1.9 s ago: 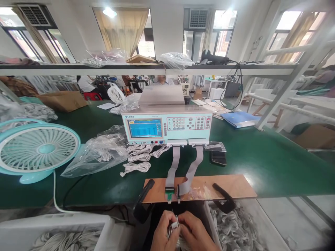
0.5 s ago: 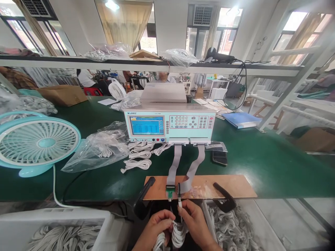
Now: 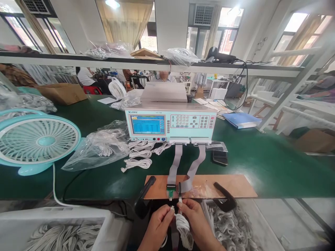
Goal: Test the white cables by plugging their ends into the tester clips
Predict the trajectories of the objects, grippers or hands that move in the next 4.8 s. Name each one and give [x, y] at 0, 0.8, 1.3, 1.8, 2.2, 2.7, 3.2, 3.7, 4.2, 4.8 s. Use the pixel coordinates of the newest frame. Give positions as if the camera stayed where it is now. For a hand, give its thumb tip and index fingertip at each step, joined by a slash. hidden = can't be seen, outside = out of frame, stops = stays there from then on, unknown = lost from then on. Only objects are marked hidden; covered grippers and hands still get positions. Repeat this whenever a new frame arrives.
coiled white cable: [183, 229] [175, 220] [178, 224] [180, 228] hidden hidden hidden hidden hidden hidden
coiled white cable: [164, 241] hidden hidden hidden outside [189, 237] [181, 245] [176, 246] [179, 221] [181, 221]

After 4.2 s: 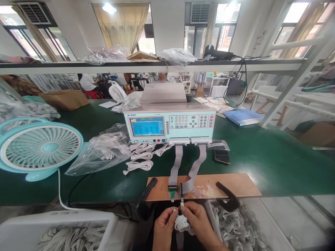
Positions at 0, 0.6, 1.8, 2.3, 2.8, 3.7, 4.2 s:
coiled white cable: [182, 223] [183, 223] hidden hidden [175, 224] [205, 238] hidden
coiled white cable: hidden hidden hidden hidden outside [188, 241] [195, 239]
coiled white cable: hidden hidden hidden hidden outside outside [182, 242]
left hand: [177, 211]/[180, 211] [179, 211]/[181, 220] outside outside outside [181, 226]/[180, 235] [181, 228]/[182, 225]

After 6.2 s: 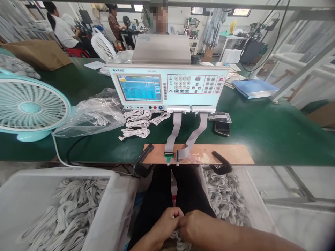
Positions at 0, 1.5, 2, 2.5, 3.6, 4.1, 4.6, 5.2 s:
coiled white cable: [181, 238] [176, 179] [174, 178] [177, 180] [177, 176] [194, 187] [211, 197] hidden
left hand: [184, 219]/[183, 222] [170, 176]/[175, 177] [170, 175]/[172, 181] [169, 170]/[167, 181] [171, 166]/[166, 175] unknown
right hand: [191, 229]/[192, 243] [177, 167]/[176, 171] [175, 166]/[172, 171] [171, 167]/[170, 172] [176, 165]/[173, 171] unknown

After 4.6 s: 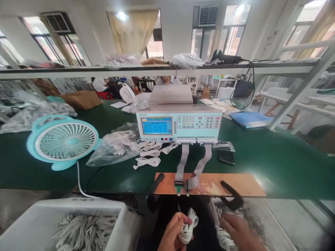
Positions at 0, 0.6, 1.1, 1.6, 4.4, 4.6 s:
coiled white cable: [188, 227] [188, 233] [189, 222] [185, 218] hidden [185, 217]
left hand: [184, 219]/[188, 224] [187, 217]/[187, 225] [183, 216]/[185, 213] [180, 199]/[181, 210] unknown
right hand: [217, 217]/[221, 227] [192, 218]/[191, 223] [188, 200]/[188, 207] [187, 197]/[186, 204] unknown

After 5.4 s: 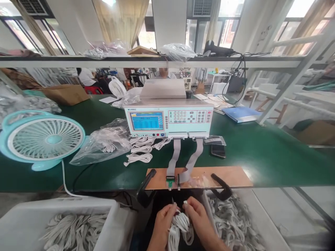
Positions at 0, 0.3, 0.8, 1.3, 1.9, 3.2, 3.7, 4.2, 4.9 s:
coiled white cable: [174, 237] [179, 234] [182, 231] [183, 215] [181, 213] [175, 199] hidden hidden hidden
coiled white cable: [170, 242] [164, 238] [154, 231] [145, 225] [168, 225] hidden hidden hidden [175, 223]
left hand: [176, 202]/[179, 211] [178, 202]/[180, 211] [178, 213]/[180, 222] [178, 220]/[186, 212] [176, 199]/[176, 210] [171, 190]/[173, 199] unknown
right hand: [189, 202]/[192, 211] [204, 220]/[200, 212] [183, 207]/[182, 214] [180, 194]/[179, 200] [177, 192]/[178, 198] unknown

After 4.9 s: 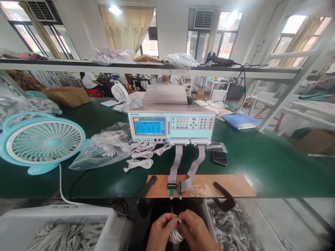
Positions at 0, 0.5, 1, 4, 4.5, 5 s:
coiled white cable: [176, 235] [180, 219] [180, 222] [179, 223] [205, 239] hidden
bunch of coiled white cables: hidden hidden hidden [157, 234] [159, 245] [190, 235]
left hand: [177, 218]/[179, 219] [175, 206]/[176, 208] [171, 203]/[172, 215] [171, 208]/[175, 202] [165, 219]/[170, 223] [185, 224]/[187, 232]
right hand: [182, 224]/[178, 227] [180, 201]/[179, 208] [180, 198]/[177, 203] [181, 200]/[180, 208] [204, 219]/[207, 228] [189, 228]/[190, 226]

